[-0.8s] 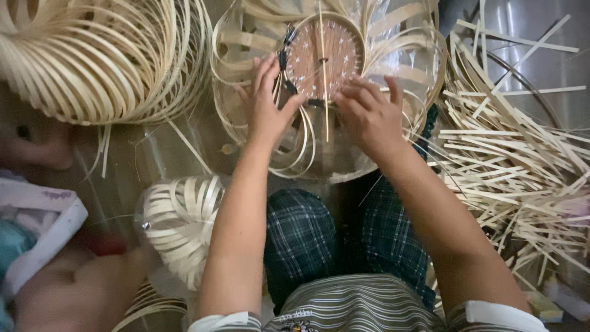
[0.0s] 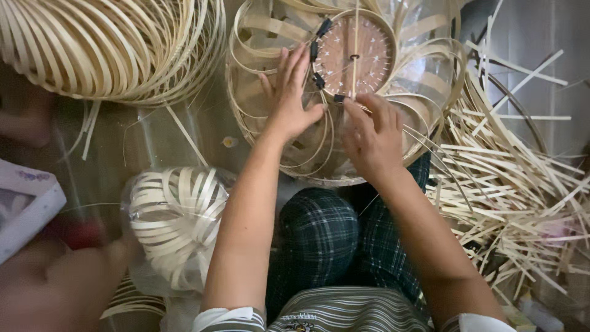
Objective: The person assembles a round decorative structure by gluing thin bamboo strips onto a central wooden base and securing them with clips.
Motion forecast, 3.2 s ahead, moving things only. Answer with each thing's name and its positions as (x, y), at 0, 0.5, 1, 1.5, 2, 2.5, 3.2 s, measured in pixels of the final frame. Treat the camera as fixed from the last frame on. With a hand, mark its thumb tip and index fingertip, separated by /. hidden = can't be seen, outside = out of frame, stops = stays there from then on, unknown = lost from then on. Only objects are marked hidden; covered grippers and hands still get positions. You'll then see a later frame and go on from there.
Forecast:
round bamboo strip structure with wooden base: (347, 74) (332, 71) (325, 73) (320, 70) (312, 71) (312, 70) (323, 74)
left hand: (325, 110)/(307, 48) (332, 107)/(300, 55) (330, 130)/(338, 105) (336, 128)/(339, 105) (338, 123)/(340, 97) (336, 123)/(341, 102) (338, 124)/(341, 103)
right hand: (347, 128)/(346, 100) (338, 125)/(340, 81) (347, 114)/(342, 80) (321, 78)/(332, 74) (339, 63)/(348, 66) (324, 63)/(338, 72) (407, 141)/(412, 128)

